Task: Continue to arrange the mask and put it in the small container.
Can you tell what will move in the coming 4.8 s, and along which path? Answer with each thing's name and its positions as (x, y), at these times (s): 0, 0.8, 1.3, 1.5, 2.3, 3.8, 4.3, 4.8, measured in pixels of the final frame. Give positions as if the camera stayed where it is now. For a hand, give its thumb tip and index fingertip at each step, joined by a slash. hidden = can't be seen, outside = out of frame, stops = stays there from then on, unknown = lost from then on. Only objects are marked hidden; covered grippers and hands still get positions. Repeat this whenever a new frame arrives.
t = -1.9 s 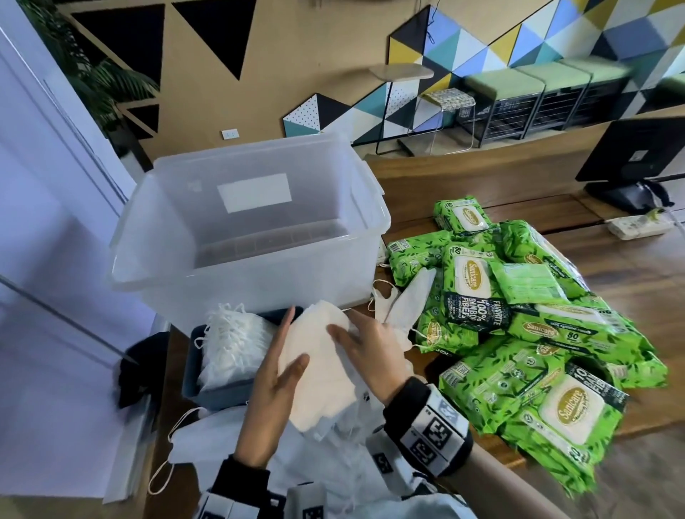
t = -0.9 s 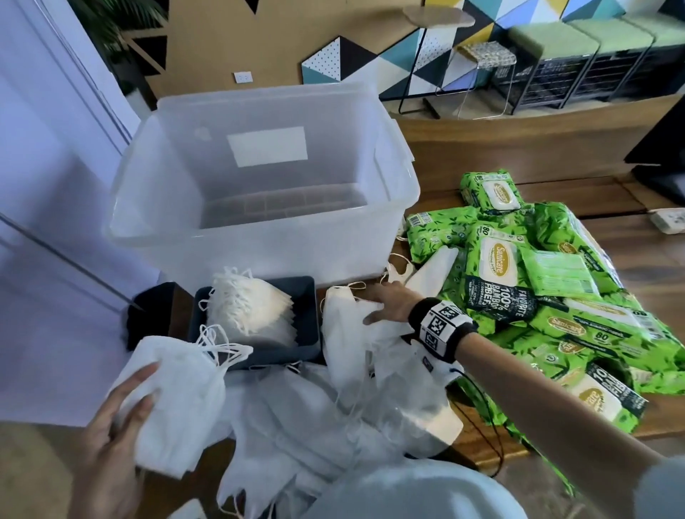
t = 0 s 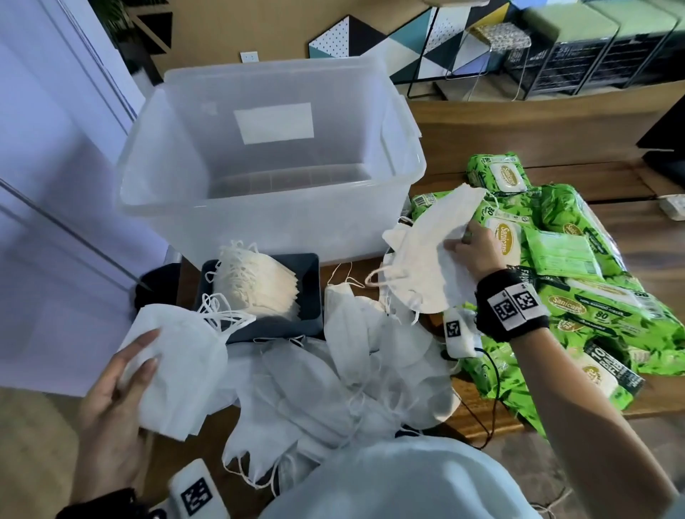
stack of white folded masks: (177, 367) (225, 366) (267, 343) (294, 338) (295, 321) (238, 356) (175, 381) (167, 400)
long white fish-shaped mask: (433, 246) (401, 265) stops
white folded KN95 mask: hidden (355, 327) (428, 280) (410, 275) (300, 316) hidden hidden hidden
white folded KN95 mask: hidden hidden hidden hidden hidden hidden (328, 394) (349, 366)
left hand: (156, 358)/(159, 333) (212, 351)/(216, 327) (265, 328)/(266, 306) (285, 321)/(292, 303) (285, 319)/(271, 267) (222, 357)/(215, 324) (169, 377)/(158, 346) (158, 396)/(149, 363)
right hand: (445, 244)/(454, 235) (357, 300)/(369, 295) (442, 263)/(446, 265) (432, 267)/(431, 248) (320, 349)/(298, 344) (325, 339)/(332, 331) (369, 465)/(331, 383) (374, 350)/(358, 330)

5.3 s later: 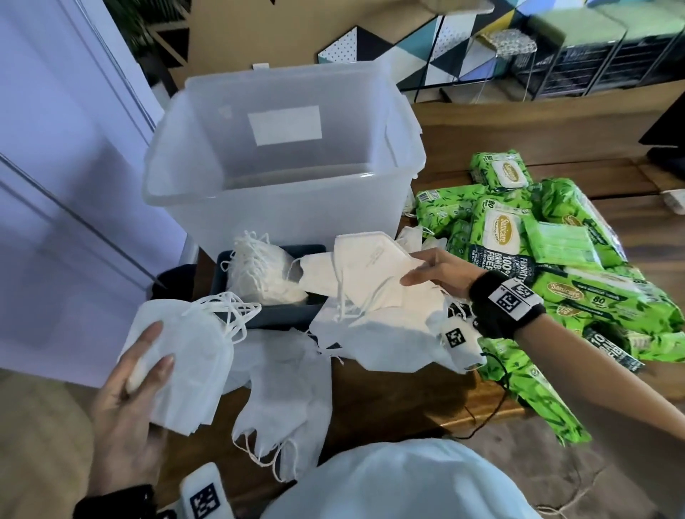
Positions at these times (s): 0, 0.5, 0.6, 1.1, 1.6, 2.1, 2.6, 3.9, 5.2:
stack of white folded masks: (184, 362) (227, 333) (239, 324) (279, 305) (326, 293) (326, 265) (339, 265) (297, 293) (255, 285)
white folded KN95 mask: (372, 270) (386, 289) (383, 286) (407, 252) (384, 207) (328, 259) (341, 266) hidden hidden
white folded KN95 mask: hidden hidden hidden hidden hidden hidden hidden (396, 285) (259, 285)
left hand: (172, 357)/(162, 325) (219, 327)/(211, 298) (231, 318)/(223, 290) (280, 299)/(276, 268) (318, 280)/(322, 260) (307, 268)/(295, 234) (321, 254)/(325, 237) (294, 286)/(295, 265) (240, 280)/(247, 260)
right hand: (402, 286)/(391, 274) (406, 312)/(411, 299) (398, 298)/(407, 291) (437, 239)/(435, 240) (389, 230)/(387, 229) (312, 301)/(310, 299) (350, 232)/(358, 256) (416, 278)/(424, 266) (399, 300)/(391, 290)

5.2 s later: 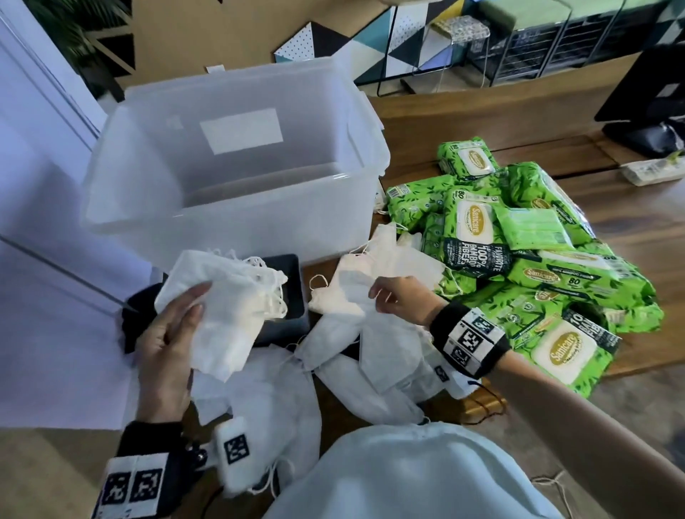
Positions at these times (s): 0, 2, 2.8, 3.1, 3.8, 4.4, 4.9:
stack of white folded masks: (219, 310) (293, 376) (167, 353) (165, 344) (106, 359) (72, 396) (96, 390)
long white fish-shaped mask: hidden hidden (371, 244) (377, 278) (367, 291) hidden hidden
long white fish-shaped mask: hidden hidden (259, 418) (259, 418) (259, 418) (333, 371) hidden
left hand: (203, 307)/(207, 285) (287, 337)/(282, 314) (144, 345)/(147, 322) (144, 337)/(145, 314) (81, 356)/(79, 328) (40, 393)/(34, 366) (64, 386)/(62, 361)
right hand: (378, 304)/(370, 294) (275, 333)/(273, 307) (397, 272)/(406, 255) (400, 305)/(405, 286) (319, 407)/(270, 398) (349, 336)/(331, 338) (302, 395)/(264, 398)

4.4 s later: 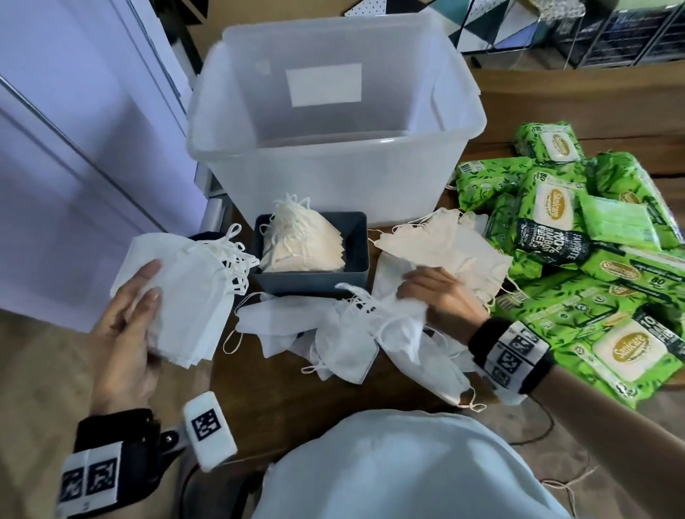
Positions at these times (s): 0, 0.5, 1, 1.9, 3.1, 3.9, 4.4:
stack of white folded masks: (180, 296) (199, 295) (204, 296) (337, 284) (184, 290) (213, 290) (223, 264)
white folded KN95 mask: (347, 345) (347, 345) (353, 308) (359, 273) hidden hidden hidden
white ear-loop mask: hidden hidden (330, 350) (330, 350) (319, 338) (334, 361) (364, 332)
left hand: (157, 288)/(155, 264) (176, 287)/(176, 265) (185, 289)/(184, 268) (330, 273)/(327, 243) (173, 291)/(167, 269) (196, 288)/(187, 258) (207, 265)/(194, 236)
right hand: (414, 296)/(397, 294) (355, 344)/(320, 340) (361, 306)/(352, 286) (365, 282)/(389, 266) (281, 361)/(272, 343) (374, 372)/(357, 370) (453, 269)/(490, 224)

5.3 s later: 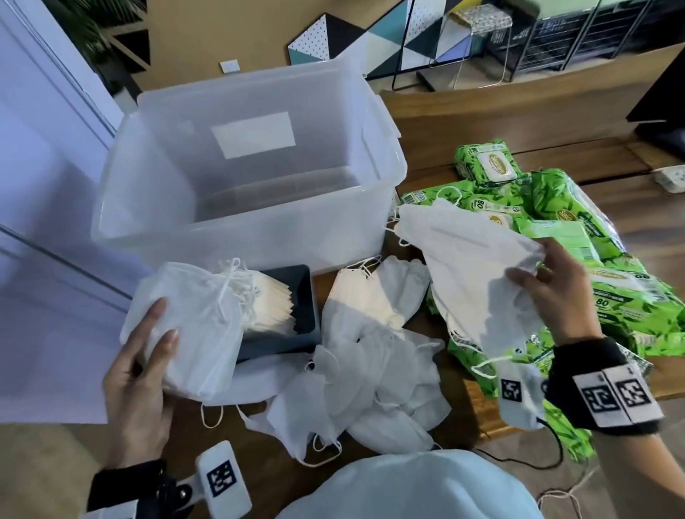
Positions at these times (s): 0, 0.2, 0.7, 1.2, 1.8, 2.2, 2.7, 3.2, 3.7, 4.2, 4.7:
stack of white folded masks: (187, 329) (172, 338) (176, 341) (178, 334) (190, 325) (249, 320) (284, 286) (280, 307) (261, 326) (259, 334) (253, 339)
bunch of white fish-shaped masks: (473, 270) (409, 328) (340, 426) stops
small bunch of white masks: (375, 294) (375, 294) (375, 294) (379, 326) (394, 303) (363, 343) stops
left hand: (171, 333)/(161, 307) (153, 339)/(141, 311) (158, 348)/(146, 312) (162, 339)/(152, 307) (172, 328)/(160, 294) (233, 318)/(228, 287) (274, 289)/(208, 261) (278, 310)/(256, 290) (262, 325)/(227, 295) (265, 331)/(227, 302) (261, 338)/(227, 309)
right hand: (503, 274)/(512, 254) (446, 327)/(442, 308) (384, 339)/(419, 313) (426, 296)/(433, 287) (450, 281)/(453, 280) (404, 324)/(420, 304) (276, 303)/(285, 281) (284, 322)/(286, 286) (303, 300)/(314, 260) (305, 304)/(317, 260) (311, 312)/(308, 260)

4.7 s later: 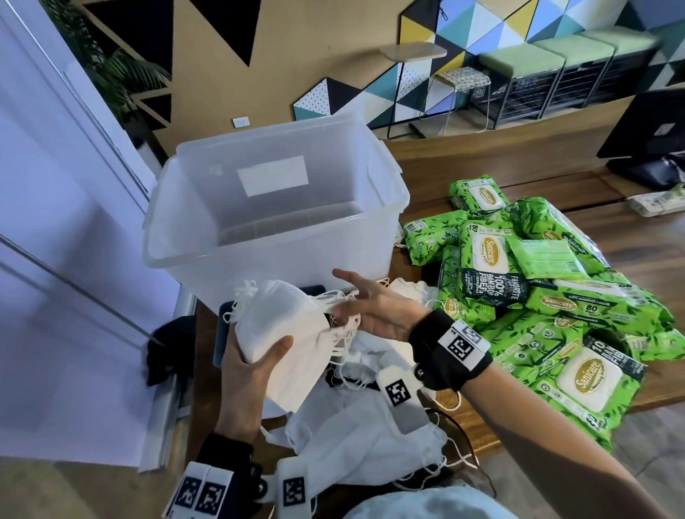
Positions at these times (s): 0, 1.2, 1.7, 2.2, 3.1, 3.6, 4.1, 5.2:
stack of white folded masks: (284, 340) (297, 362) (284, 345) (285, 342) (317, 288) (262, 319) (264, 328) (262, 329)
left hand: (291, 339)/(263, 313) (293, 359)/(276, 338) (282, 339)/(272, 327) (283, 343)/(280, 333) (245, 371)/(263, 368) (241, 353)/(258, 337) (246, 369)/(248, 320) (232, 355)/(234, 343)
right hand: (335, 315)/(329, 274) (360, 316)/(363, 274) (329, 318)/(350, 299) (294, 371)/(290, 344) (331, 310)/(323, 292) (284, 335)/(276, 308) (291, 346)/(283, 316) (298, 339)/(287, 322)

